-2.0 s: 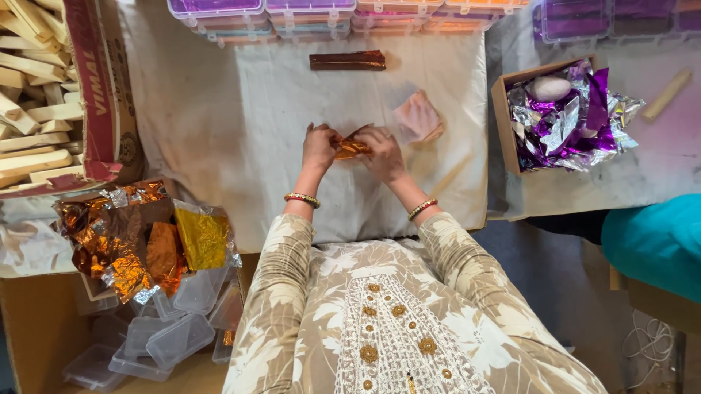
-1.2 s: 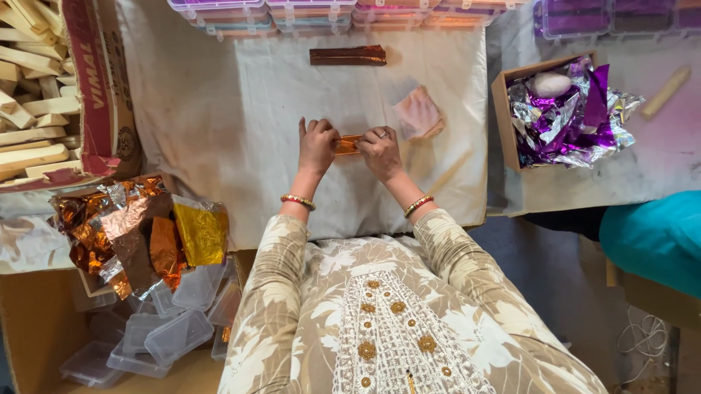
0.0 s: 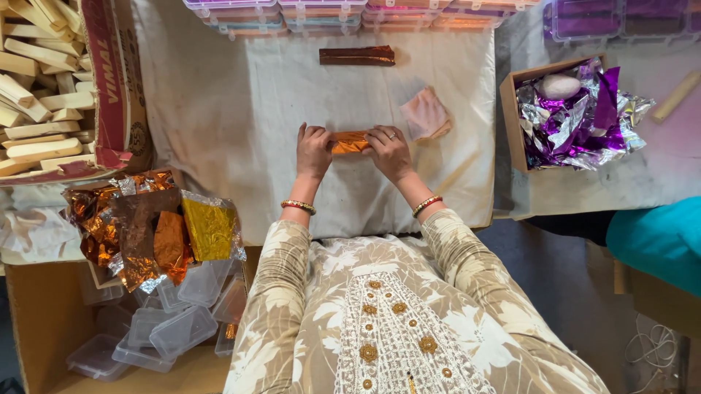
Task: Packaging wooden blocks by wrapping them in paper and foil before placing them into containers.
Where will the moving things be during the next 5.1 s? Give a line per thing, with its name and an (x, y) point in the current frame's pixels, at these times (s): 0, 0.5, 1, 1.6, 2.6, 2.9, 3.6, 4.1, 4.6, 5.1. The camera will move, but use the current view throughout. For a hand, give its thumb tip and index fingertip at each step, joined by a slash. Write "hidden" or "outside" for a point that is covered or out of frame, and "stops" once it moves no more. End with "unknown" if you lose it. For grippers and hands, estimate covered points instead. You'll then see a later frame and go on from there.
orange foil-wrapped block: (349, 142) (351, 140) (360, 107) (364, 65) (356, 73) stops
left hand: (335, 141)/(333, 140) (339, 153)/(334, 135) (344, 118)/(344, 99) (345, 75)/(348, 56) (341, 99)/(333, 69) (303, 170)/(287, 145) (277, 200)/(258, 181) (276, 202)/(260, 184) (282, 229)/(270, 213) (291, 317)/(289, 312)
right hand: (365, 149)/(367, 138) (366, 148)/(366, 131) (376, 114)/(378, 96) (379, 72)/(380, 54) (398, 93)/(406, 70) (424, 147)/(438, 127) (495, 209)/(499, 214) (506, 212)/(509, 214) (426, 181)/(423, 166) (387, 180)/(385, 152)

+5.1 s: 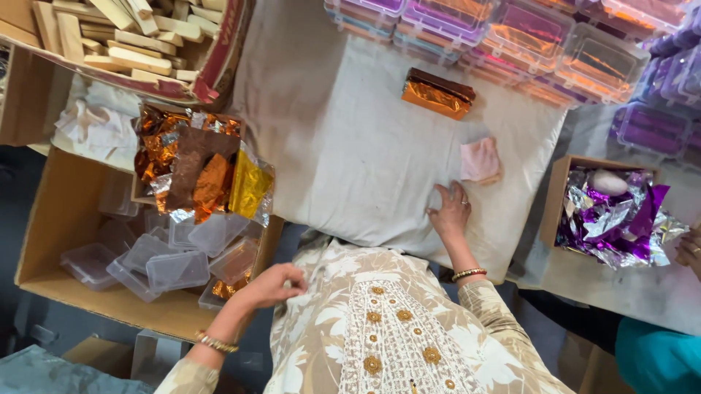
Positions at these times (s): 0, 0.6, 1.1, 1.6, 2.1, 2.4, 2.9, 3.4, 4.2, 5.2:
clear plastic hinged container: (218, 232) (218, 232) (208, 238) (236, 244) (212, 269) (280, 228) (389, 170) (398, 176) (401, 188) (399, 188)
left hand: (300, 298)/(300, 293) (260, 297)/(260, 294) (220, 237)/(178, 236) (237, 229)/(216, 213) (209, 250)/(207, 245) (266, 231)/(281, 186) (377, 208)/(393, 171) (383, 207)/(397, 158) (372, 206)/(405, 177) (380, 186)/(380, 165)
right hand: (428, 211)/(437, 185) (428, 211)/(437, 185) (430, 223)/(442, 193) (430, 229)/(442, 204) (426, 217)/(432, 201) (429, 214)/(434, 201) (429, 224)/(437, 206) (411, 200)/(429, 178) (417, 184)/(432, 170) (421, 167)/(429, 166)

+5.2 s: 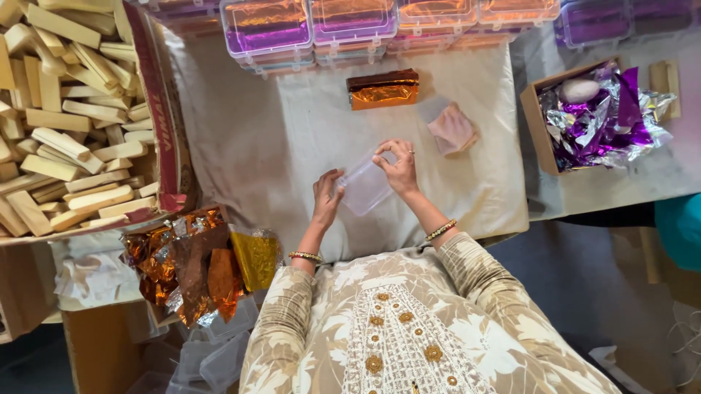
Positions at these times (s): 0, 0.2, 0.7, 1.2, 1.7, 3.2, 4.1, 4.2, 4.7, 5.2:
clear plastic hinged container: (367, 184) (367, 195) (369, 173) (346, 177) (348, 171) (345, 163) (353, 171) (353, 173) (347, 175) (346, 174)
small pink cloth: (451, 129) (451, 129) (451, 129) (451, 129) (451, 129) (350, 166) (355, 177) (361, 154) (333, 153) (320, 163)
left hand: (348, 191)/(339, 172) (346, 192)/(343, 184) (348, 201)/(323, 171) (354, 204)/(315, 193) (341, 200)/(335, 179) (346, 210)/(324, 164) (356, 222)/(328, 176) (355, 220)/(328, 177) (348, 213)/(335, 179) (346, 211)/(335, 181)
right hand: (372, 158)/(379, 154) (379, 151)/(385, 150) (417, 122)/(423, 110) (374, 175)/(383, 157) (376, 151)/(383, 132) (356, 174)/(353, 169) (366, 185)/(360, 172) (373, 165)/(364, 151) (339, 155)/(327, 154) (324, 165)/(313, 159)

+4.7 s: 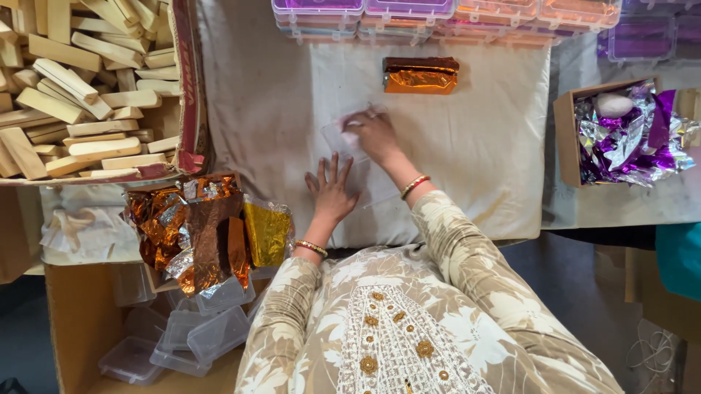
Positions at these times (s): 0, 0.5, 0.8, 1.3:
small pink cloth: (354, 131) (337, 141) (373, 133) (360, 132)
right hand: (359, 134)/(346, 132) (341, 143)/(330, 136) (374, 138)/(369, 132) (357, 136)/(348, 131)

